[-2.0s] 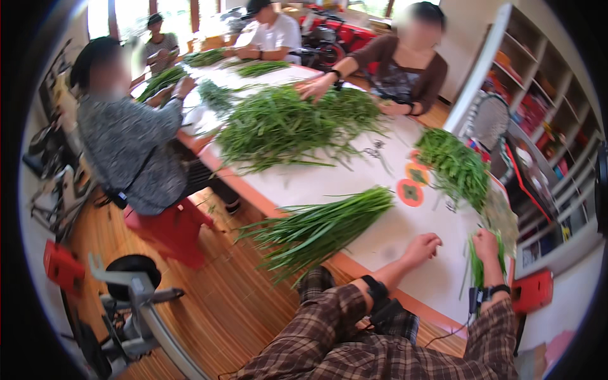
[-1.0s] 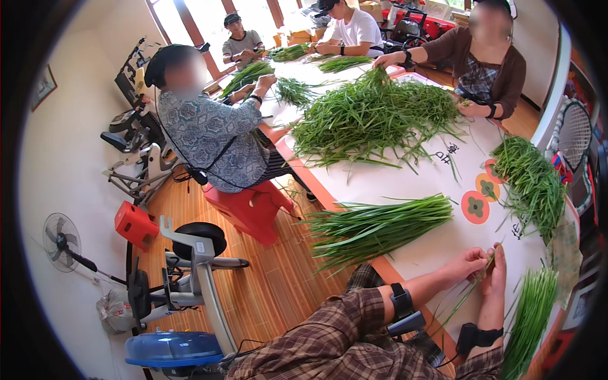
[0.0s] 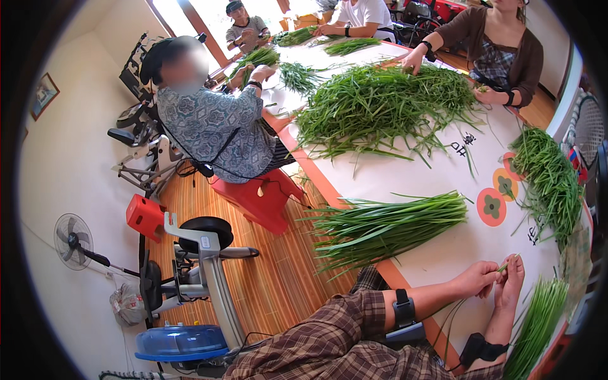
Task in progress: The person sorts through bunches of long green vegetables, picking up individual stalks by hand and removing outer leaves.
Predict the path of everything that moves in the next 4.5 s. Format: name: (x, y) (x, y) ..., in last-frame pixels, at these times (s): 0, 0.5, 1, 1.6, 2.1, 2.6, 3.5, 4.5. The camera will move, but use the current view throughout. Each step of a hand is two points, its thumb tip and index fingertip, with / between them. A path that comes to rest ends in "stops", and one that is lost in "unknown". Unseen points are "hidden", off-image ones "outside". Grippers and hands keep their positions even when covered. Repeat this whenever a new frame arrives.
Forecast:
green chive stalk: (472, 293) (470, 282) (471, 279) (451, 271) (390, 182) (394, 207) hidden hidden
left hand: (500, 272)/(496, 282) (492, 269)/(491, 278) (489, 262)/(487, 272) (474, 261)/(475, 265) (420, 178)/(421, 168) (423, 199)/(425, 192) (492, 234)/(494, 232) (496, 258)/(498, 264)
right hand: (515, 257)/(511, 262) (527, 251)/(521, 259) (504, 253)/(498, 251) (519, 242)/(513, 248) (514, 240)/(510, 246) (513, 241)/(509, 246) (516, 243)/(508, 252) (531, 294)/(530, 295)

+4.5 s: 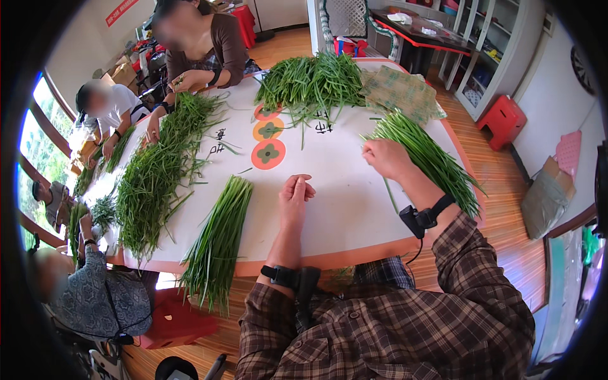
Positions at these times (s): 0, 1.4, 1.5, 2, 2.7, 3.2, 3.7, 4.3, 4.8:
green chive stalk: (384, 176) (338, 197) (324, 209) (313, 224) (304, 213) (319, 208) (326, 214) (304, 193) (227, 183)
left hand: (300, 178)/(309, 178) (310, 165)/(321, 171) (310, 167)/(318, 170) (315, 177)/(316, 180) (306, 182)/(309, 186) (311, 184)/(320, 186) (330, 198)/(333, 197) (289, 176)/(291, 176) (190, 190)/(196, 182)
right hand: (366, 154)/(368, 155) (317, 145)/(324, 151) (314, 149)/(320, 155) (319, 159)/(314, 167) (350, 131)/(346, 134) (333, 151)/(335, 161) (326, 161)/(329, 169) (314, 213)/(312, 218) (360, 265)/(362, 272)

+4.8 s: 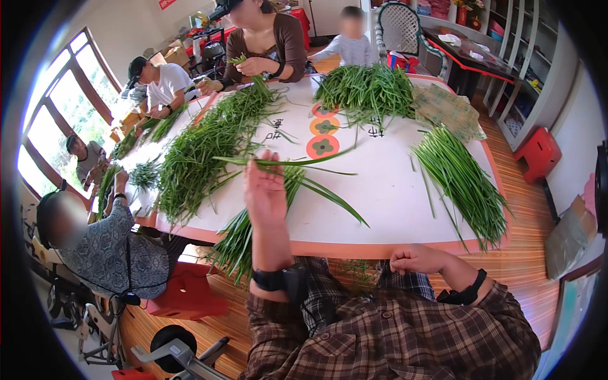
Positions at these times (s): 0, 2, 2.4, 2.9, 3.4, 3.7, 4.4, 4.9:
green chive stalk: hidden hidden (433, 186) (408, 190) (353, 225) (348, 231) (351, 238) (354, 239)
left hand: (248, 163)/(256, 157) (360, 209)/(364, 204) (359, 209)/(363, 205) (354, 203)/(359, 199) (345, 199)/(352, 202) (360, 209)/(363, 217) (367, 211)/(369, 207) (370, 211)/(370, 214)
right hand: (393, 262)/(393, 270) (430, 191)/(432, 187) (426, 172)/(429, 172) (401, 163)/(399, 168) (366, 198)/(363, 203) (363, 198)/(365, 204) (378, 187)/(376, 194) (379, 194)/(382, 194)

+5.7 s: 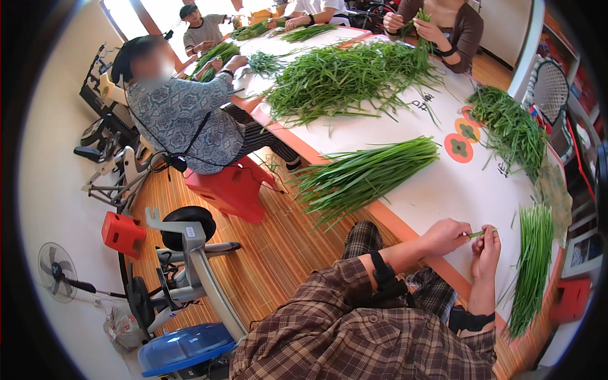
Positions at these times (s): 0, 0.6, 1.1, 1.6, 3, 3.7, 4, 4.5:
green chive stalk: (447, 244) (440, 240) (441, 242) (429, 239) hidden hidden hidden hidden
left hand: (467, 239)/(467, 236) (460, 226)/(459, 237) (456, 233)/(453, 245) (444, 227)/(443, 238) (397, 154)/(398, 139) (447, 197)/(450, 191) (460, 216)/(464, 216) (460, 220)/(463, 222)
right hand: (487, 227)/(483, 229) (479, 225)/(476, 226) (475, 229)/(474, 230) (494, 225)/(487, 232) (490, 225)/(477, 238) (436, 258)/(437, 253) (489, 255)/(493, 242) (537, 228)/(539, 227)

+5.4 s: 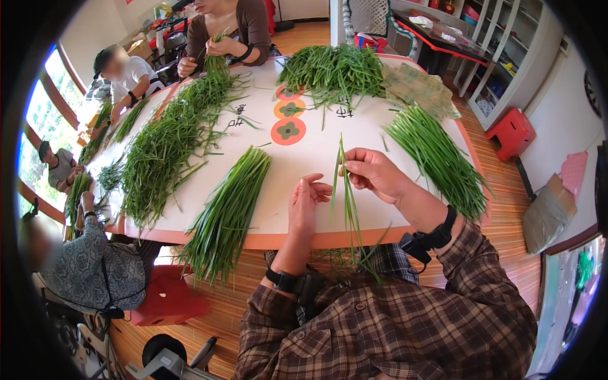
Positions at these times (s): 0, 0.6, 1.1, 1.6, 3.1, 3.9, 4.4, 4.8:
green chive stalk: (349, 198) (323, 210) (328, 209) (325, 217) (262, 189) (206, 205) hidden hidden
left hand: (303, 178)/(320, 175) (332, 193)/(332, 179) (335, 197)/(339, 189) (334, 195)/(338, 197) (195, 183)/(199, 182) (223, 171)/(223, 163) (234, 176)/(232, 169) (250, 186)/(230, 167)
right hand: (348, 163)/(343, 164) (338, 175)/(338, 176) (347, 165)/(346, 170) (364, 151)/(361, 158) (353, 192)/(354, 206) (353, 191)/(353, 203) (352, 192)/(353, 204) (346, 192)/(345, 203)

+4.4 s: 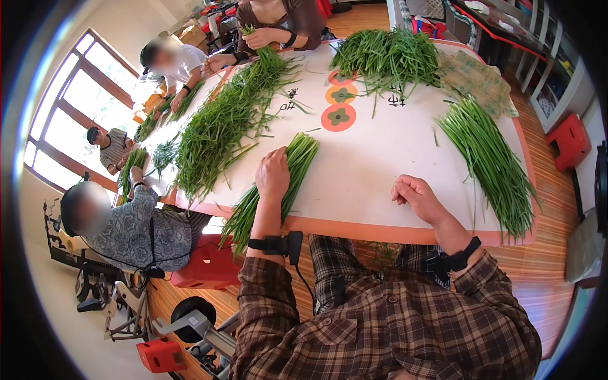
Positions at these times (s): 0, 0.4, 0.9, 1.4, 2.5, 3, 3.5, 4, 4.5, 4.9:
green chive stalk: hidden hidden hidden hidden (387, 190) (374, 189) (370, 191) (366, 193) (368, 198) (367, 198)
left hand: (284, 156)/(283, 149) (300, 167)/(282, 147) (341, 162)/(332, 143) (376, 180)/(379, 173) (359, 169)/(370, 162) (379, 188)/(377, 162) (378, 185)/(382, 179) (370, 179)/(377, 184) (382, 189)/(382, 179) (376, 183)/(375, 174)
right hand: (398, 185)/(398, 197) (392, 184)/(390, 195) (443, 154)/(442, 156) (472, 123)/(475, 124) (394, 158)/(395, 153) (400, 152)/(391, 152) (393, 160)/(391, 165) (399, 155)/(397, 161) (390, 163)/(389, 165) (386, 169)/(384, 172)

